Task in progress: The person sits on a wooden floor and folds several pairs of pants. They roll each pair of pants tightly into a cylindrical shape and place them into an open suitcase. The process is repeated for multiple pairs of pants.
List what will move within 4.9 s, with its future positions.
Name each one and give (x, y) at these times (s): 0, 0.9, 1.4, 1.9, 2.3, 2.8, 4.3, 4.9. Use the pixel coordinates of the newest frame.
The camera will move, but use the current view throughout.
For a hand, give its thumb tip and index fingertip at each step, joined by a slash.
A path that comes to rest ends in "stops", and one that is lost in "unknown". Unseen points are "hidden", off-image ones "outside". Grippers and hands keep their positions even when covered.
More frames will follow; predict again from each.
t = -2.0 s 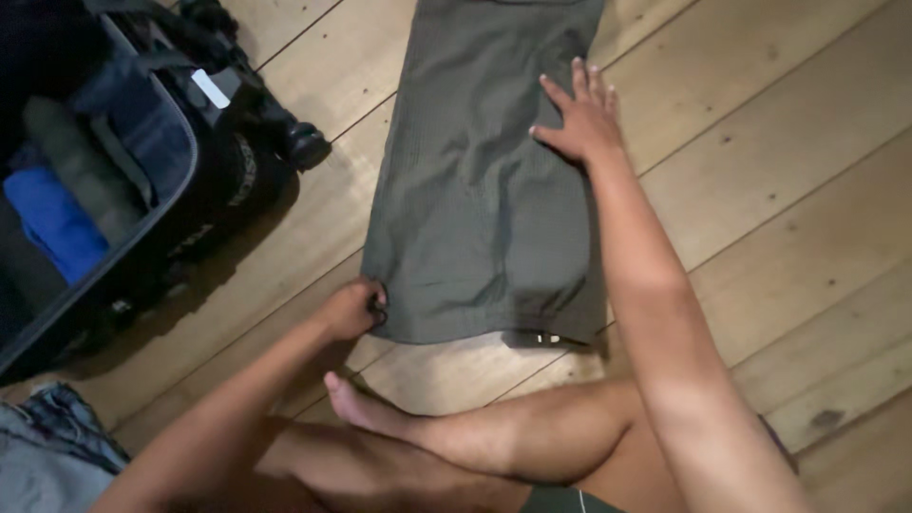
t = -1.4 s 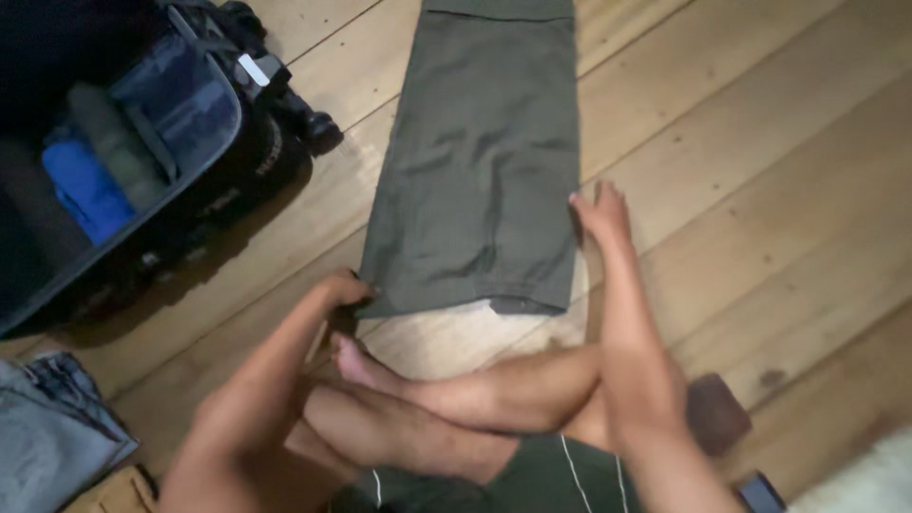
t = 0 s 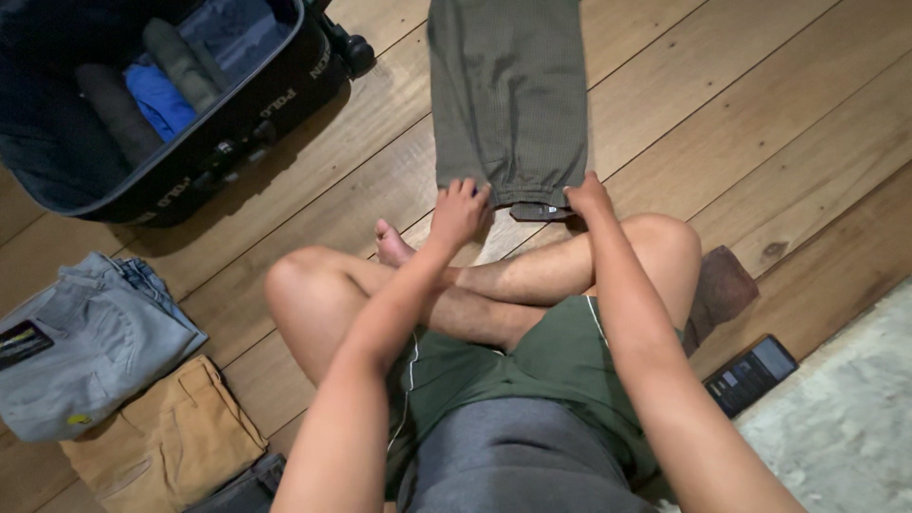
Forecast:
left hand: (486, 211)/(486, 188) (493, 217)/(503, 205) (496, 215)/(497, 208) (493, 221)/(495, 213) (491, 222)/(498, 214) (485, 227)/(487, 223) (490, 235)/(489, 226) (457, 194)/(460, 189)
right hand: (566, 188)/(586, 177) (566, 191)/(586, 175) (527, 229)/(519, 198) (536, 223)/(524, 199) (534, 223)/(523, 201) (534, 223)/(524, 198) (526, 221)/(519, 201) (468, 222)/(480, 209)

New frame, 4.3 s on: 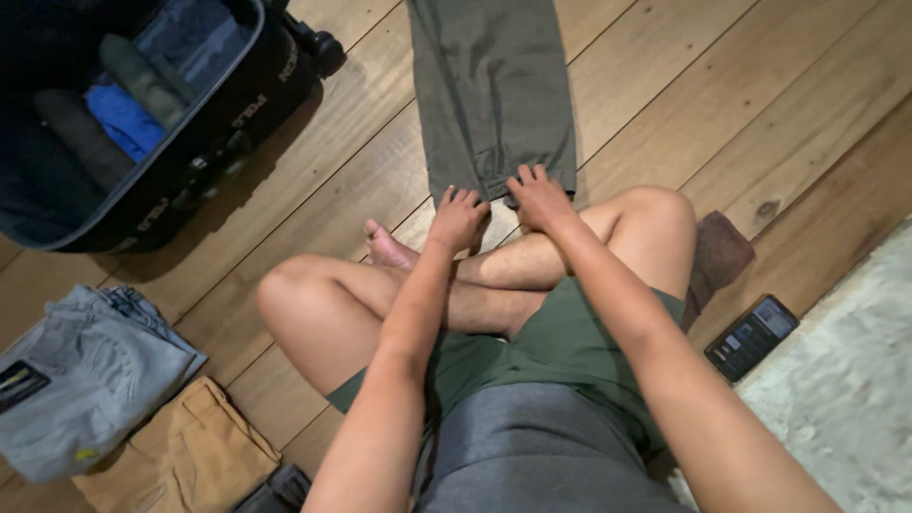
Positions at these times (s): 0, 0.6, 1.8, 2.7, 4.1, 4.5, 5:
olive green pants: (492, 78) (502, 78) (491, 64) (499, 71) (474, 100) (486, 94) (487, 86)
left hand: (486, 220)/(485, 212) (450, 181)/(453, 175) (389, 2)/outside outside (387, 177)/(374, 183) (383, 198)/(381, 195) (389, 197)/(382, 198)
right hand: (522, 203)/(513, 184) (463, 209)/(474, 195) (425, 237)/(419, 248) (479, 248)/(491, 223) (467, 201)/(470, 192) (570, 179)/(581, 173) (569, 179)/(586, 170)

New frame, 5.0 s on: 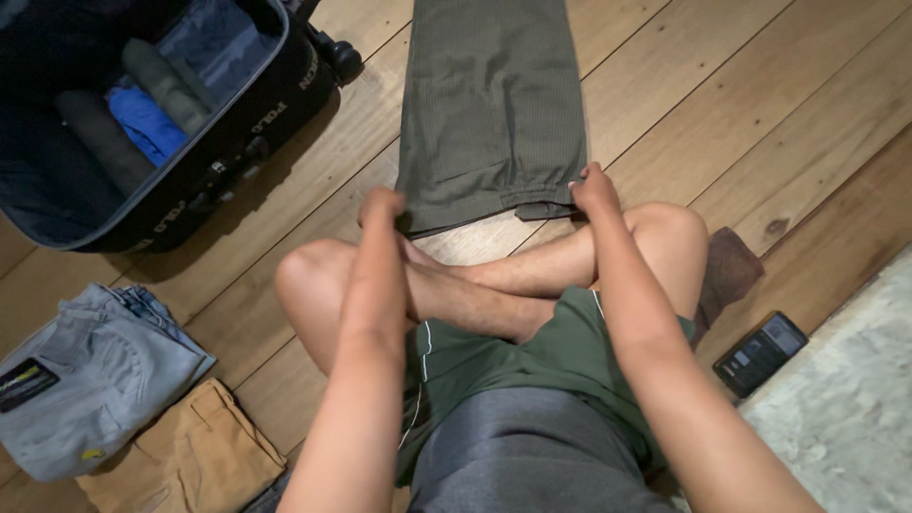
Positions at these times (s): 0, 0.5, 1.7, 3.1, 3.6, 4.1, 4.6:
olive green pants: (492, 93) (495, 95) (507, 108) (500, 114) stops
left hand: (396, 198)/(389, 199) (418, 191)/(410, 185) (472, 238)/(473, 239) (478, 229)/(481, 220) (481, 227)/(479, 220) (473, 213)/(479, 200) (474, 241)/(472, 225)
right hand: (571, 183)/(586, 174) (572, 182)/(585, 174) (546, 221)/(536, 194) (543, 186)/(539, 178) (541, 187)/(530, 184) (534, 211)/(528, 196) (533, 202)/(527, 189)

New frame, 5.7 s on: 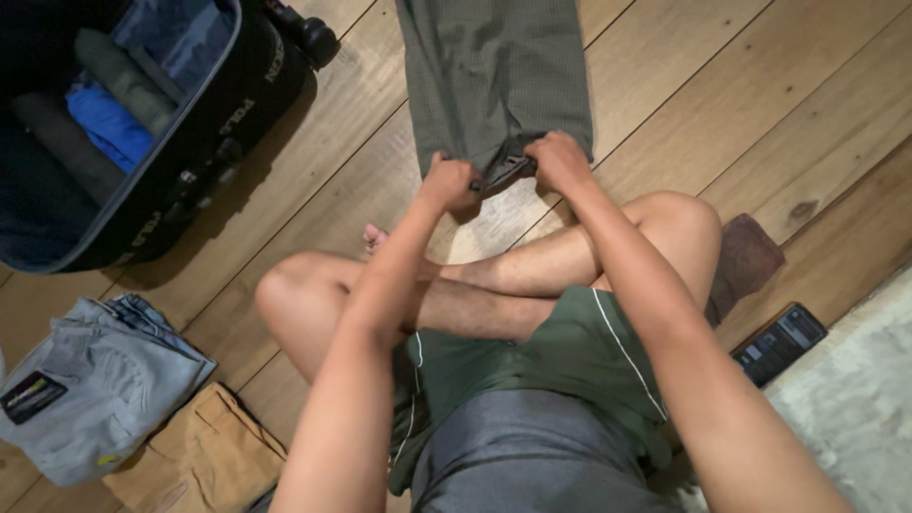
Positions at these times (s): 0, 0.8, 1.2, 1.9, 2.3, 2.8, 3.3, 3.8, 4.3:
olive green pants: (496, 76) (495, 83) (492, 82) (488, 82) (488, 81) (487, 67) (486, 68) (483, 62) (483, 54)
left hand: (473, 195)/(478, 185) (471, 191)/(477, 173) (466, 190)/(469, 178) (471, 186)/(471, 180) (467, 185)/(468, 180) (468, 180)/(464, 166) (464, 162)/(462, 159) (460, 158)/(459, 157) (455, 136)/(447, 136)
right hand: (544, 183)/(530, 159) (543, 157)/(528, 155) (544, 170)/(527, 156) (531, 153)/(529, 145) (520, 186)/(533, 162) (536, 146)/(533, 145) (529, 140)/(525, 135) (528, 157)/(527, 147) (526, 139)/(528, 134)

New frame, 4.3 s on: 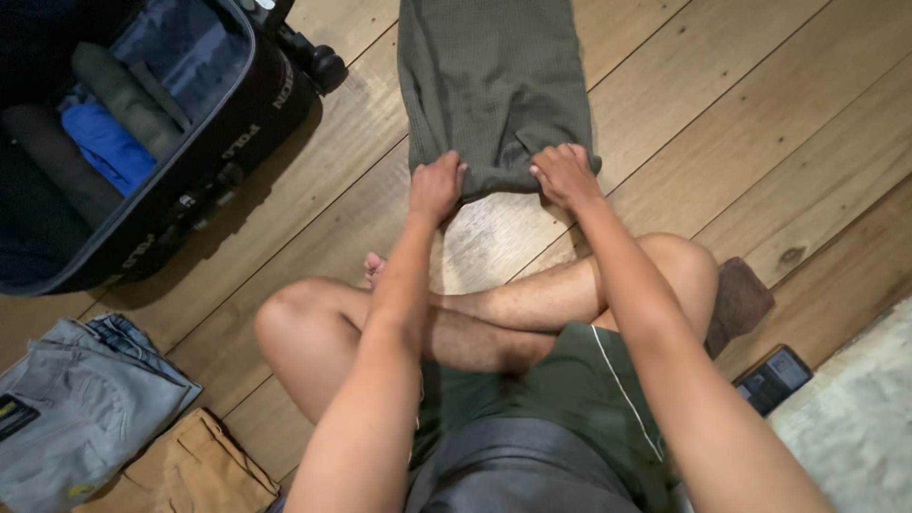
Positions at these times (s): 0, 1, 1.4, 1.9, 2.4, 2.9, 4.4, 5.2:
left hand: (464, 166)/(455, 165) (470, 195)/(469, 185) (472, 186)/(468, 181) (472, 177)/(461, 177) (470, 183)/(465, 179) (467, 197)/(466, 169) (437, 173)/(423, 167) (448, 181)/(450, 170)
right hand: (533, 171)/(536, 165) (518, 193)/(521, 175) (520, 180)/(523, 169) (520, 211)/(519, 173) (520, 194)/(523, 169) (521, 188)/(525, 169) stops

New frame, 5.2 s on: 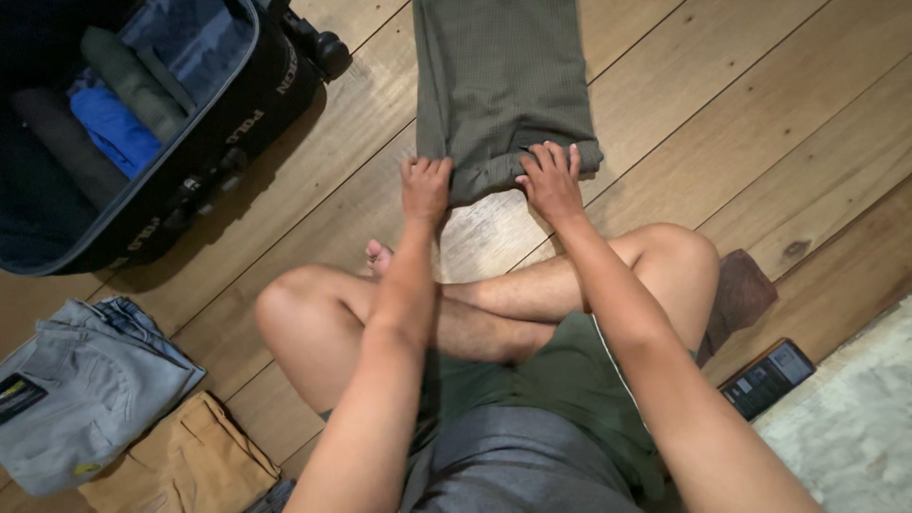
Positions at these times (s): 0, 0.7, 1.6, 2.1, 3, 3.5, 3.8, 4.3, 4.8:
olive green pants: (504, 93) (502, 83) (493, 80) (506, 98) (505, 101) (508, 91) (510, 91) (501, 123) (502, 130)
left hand: (446, 174)/(448, 163) (465, 162)/(452, 160) (489, 166)/(466, 155) (482, 178)/(465, 172) (485, 183)/(469, 169) (491, 158)/(473, 140) (490, 161)/(475, 147) (472, 185)/(464, 174) (471, 176)/(463, 176)
right hand: (519, 179)/(522, 159) (524, 162)/(526, 155) (512, 167)/(524, 151) (519, 180)/(525, 172) (526, 167)/(530, 162) (518, 190)/(528, 156) (519, 178)/(530, 151) (517, 170)/(529, 160) (507, 185)/(517, 170)

